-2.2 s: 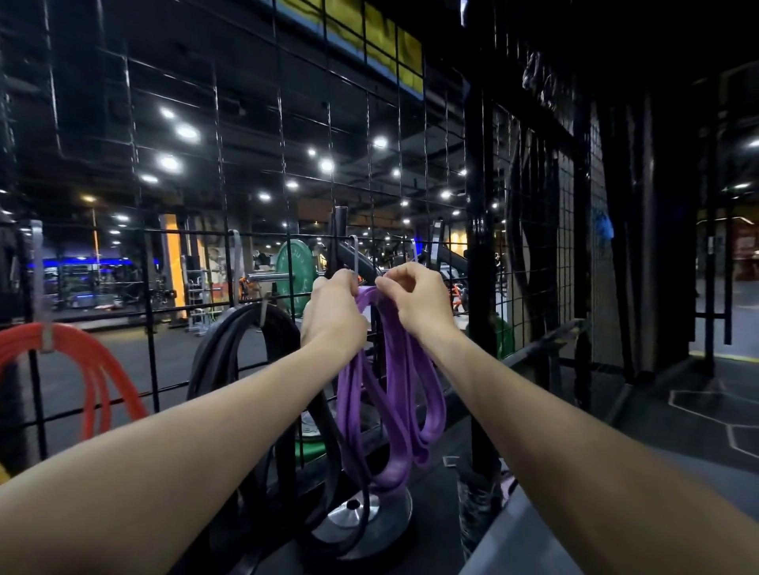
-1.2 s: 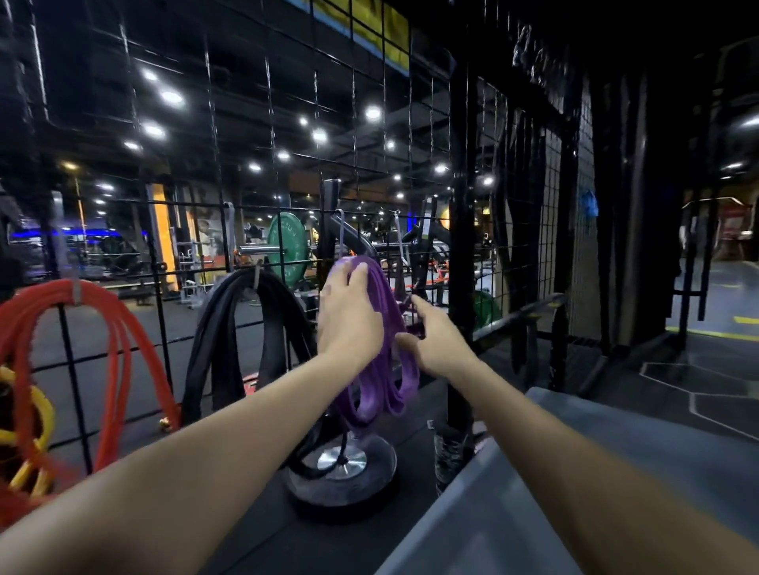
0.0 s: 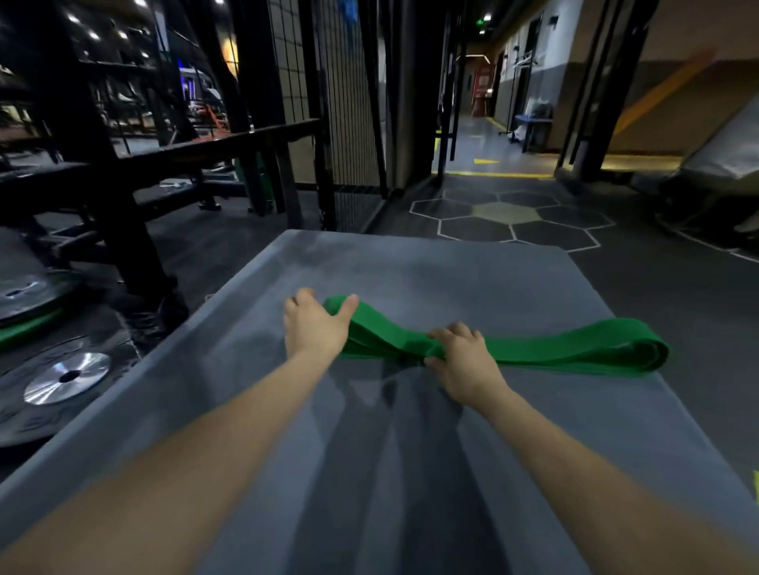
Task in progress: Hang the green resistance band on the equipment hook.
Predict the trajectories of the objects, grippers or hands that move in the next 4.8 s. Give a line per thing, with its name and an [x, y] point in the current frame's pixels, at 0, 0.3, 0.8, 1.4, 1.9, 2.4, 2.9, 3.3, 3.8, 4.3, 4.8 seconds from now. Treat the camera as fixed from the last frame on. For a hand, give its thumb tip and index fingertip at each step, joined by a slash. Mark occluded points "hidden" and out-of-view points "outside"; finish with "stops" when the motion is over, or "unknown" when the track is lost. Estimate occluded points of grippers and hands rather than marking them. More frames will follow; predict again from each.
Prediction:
green resistance band: [492, 349] [485, 348] [483, 349] [459, 353] [363, 419] [390, 360] [480, 352] [479, 359] [486, 325] [308, 434] [250, 371]
left hand: [351, 295]/[310, 295] [338, 305]/[318, 319] [325, 331]/[291, 337] [306, 329]/[299, 327] [177, 396]/[160, 395] [327, 360]/[298, 339] [435, 411]/[402, 367] [429, 412]/[403, 371] [447, 336]/[419, 304] [336, 320]/[320, 288] [217, 309]/[198, 234]
right hand: [427, 357]/[431, 332] [418, 353]/[417, 328] [422, 351]/[406, 333] [401, 369]/[388, 338] [249, 452]/[260, 400] [377, 326]/[385, 335] [504, 334]/[508, 348] [493, 342]/[496, 358] [545, 270]/[573, 336] [358, 327]/[352, 277] [281, 136]/[276, 121]

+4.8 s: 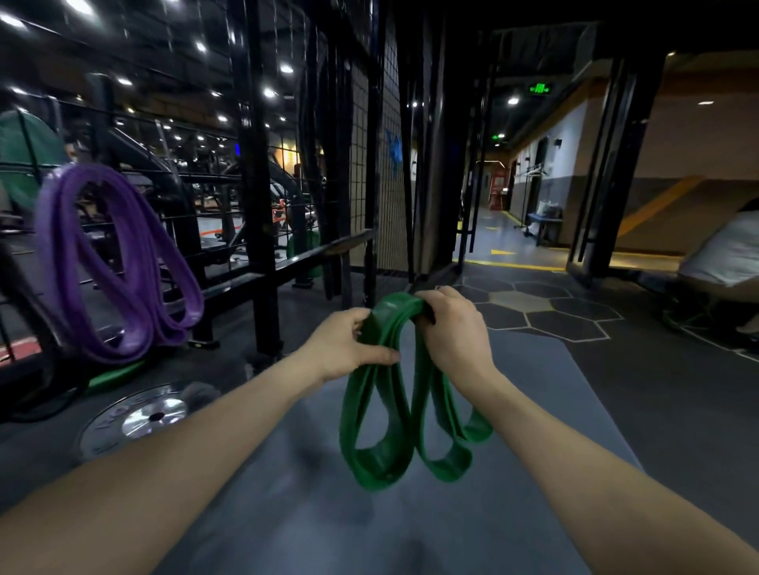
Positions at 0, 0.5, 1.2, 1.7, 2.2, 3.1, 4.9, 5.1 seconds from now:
green resistance band: [406, 385] [385, 374] [313, 327] [281, 264] [217, 247] [218, 240] [223, 249] [228, 251]
left hand: [399, 362]/[394, 336] [387, 326]/[388, 297] [321, 271]/[289, 248] [266, 216]/[247, 199] [180, 181]/[162, 168] [152, 165]/[159, 158] [178, 179]/[184, 172] [179, 187]/[180, 170]
right hand: [421, 305]/[415, 296] [397, 315]/[403, 294] [323, 250]/[323, 234] [284, 193]/[279, 181] [205, 166]/[194, 145] [198, 165]/[198, 158] [220, 193]/[213, 178] [214, 202]/[211, 187]

